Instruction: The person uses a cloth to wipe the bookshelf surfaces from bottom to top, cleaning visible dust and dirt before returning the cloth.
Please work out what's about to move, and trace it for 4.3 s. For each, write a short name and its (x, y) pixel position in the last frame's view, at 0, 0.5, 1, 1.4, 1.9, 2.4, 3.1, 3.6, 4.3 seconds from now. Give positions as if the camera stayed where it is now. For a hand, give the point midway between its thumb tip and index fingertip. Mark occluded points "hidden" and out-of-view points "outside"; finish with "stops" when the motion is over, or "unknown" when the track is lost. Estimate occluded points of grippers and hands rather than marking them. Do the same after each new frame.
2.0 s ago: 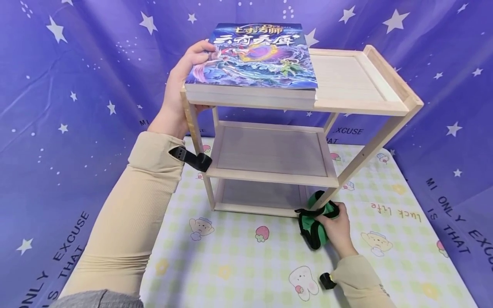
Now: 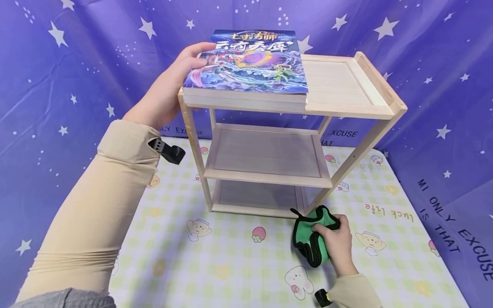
green cloth with black trim: (312, 236) (300, 240) (282, 228) (268, 225) (261, 198) (257, 178) (237, 151) (216, 142) (198, 144)
right hand: (328, 223) (315, 226) (294, 213) (277, 208) (271, 181) (264, 160) (245, 128) (228, 107) (207, 110)

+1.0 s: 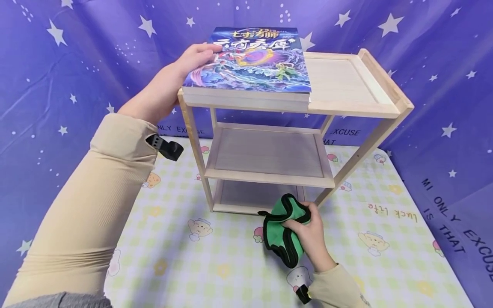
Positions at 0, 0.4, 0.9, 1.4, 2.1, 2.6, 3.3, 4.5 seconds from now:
green cloth with black trim: (284, 228) (270, 226) (263, 199) (258, 179) (239, 151) (217, 142) (198, 145) (198, 150)
right hand: (296, 213) (279, 208) (273, 181) (265, 160) (246, 128) (229, 107) (207, 110) (202, 122)

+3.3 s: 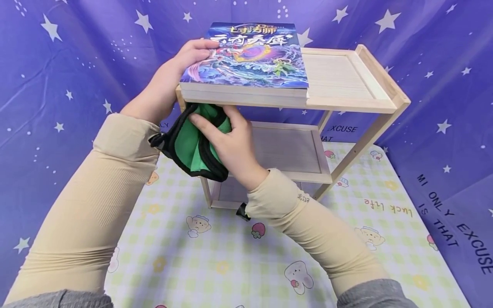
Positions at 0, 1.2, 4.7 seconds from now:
green cloth with black trim: (196, 141) (196, 146) (200, 130)
right hand: (205, 107) (199, 118) (214, 104)

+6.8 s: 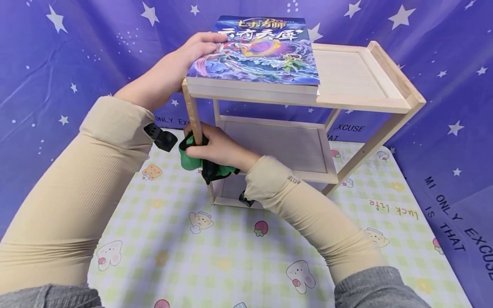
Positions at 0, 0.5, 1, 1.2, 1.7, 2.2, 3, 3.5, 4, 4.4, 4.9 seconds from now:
green cloth with black trim: (203, 158) (204, 155) (206, 150) (206, 148) (207, 134) (217, 134) (212, 157) (213, 167) (217, 182) (226, 195) (234, 202)
right hand: (191, 144) (191, 144) (207, 135) (208, 130) (212, 116) (221, 108) (217, 147) (219, 160) (224, 173) (235, 184) (246, 193)

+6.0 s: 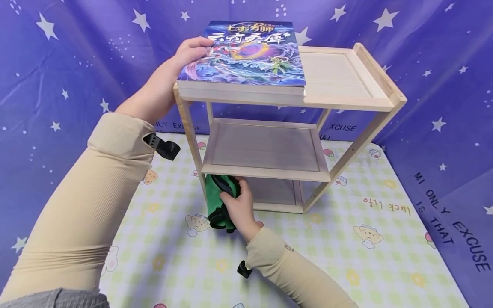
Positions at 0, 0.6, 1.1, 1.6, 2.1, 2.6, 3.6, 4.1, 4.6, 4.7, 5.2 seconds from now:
green cloth with black trim: (220, 201) (205, 203) (201, 202) (202, 203) (207, 206) (211, 210) (218, 199) (217, 198) (220, 205) (220, 207) (217, 212)
right hand: (231, 183) (217, 178) (212, 178) (212, 181) (216, 185) (219, 194) (223, 173) (222, 171) (221, 185) (221, 188) (221, 193)

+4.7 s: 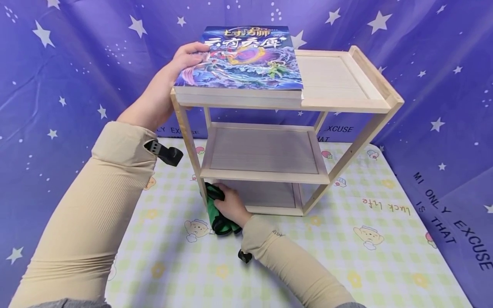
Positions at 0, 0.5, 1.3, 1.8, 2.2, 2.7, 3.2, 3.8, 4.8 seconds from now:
green cloth with black trim: (220, 211) (216, 217) (210, 220) (203, 220) (199, 214) (196, 207) (193, 201) (189, 199) (187, 188)
right hand: (220, 192) (220, 197) (223, 198) (221, 202) (218, 198) (219, 189) (219, 186) (209, 192) (199, 182)

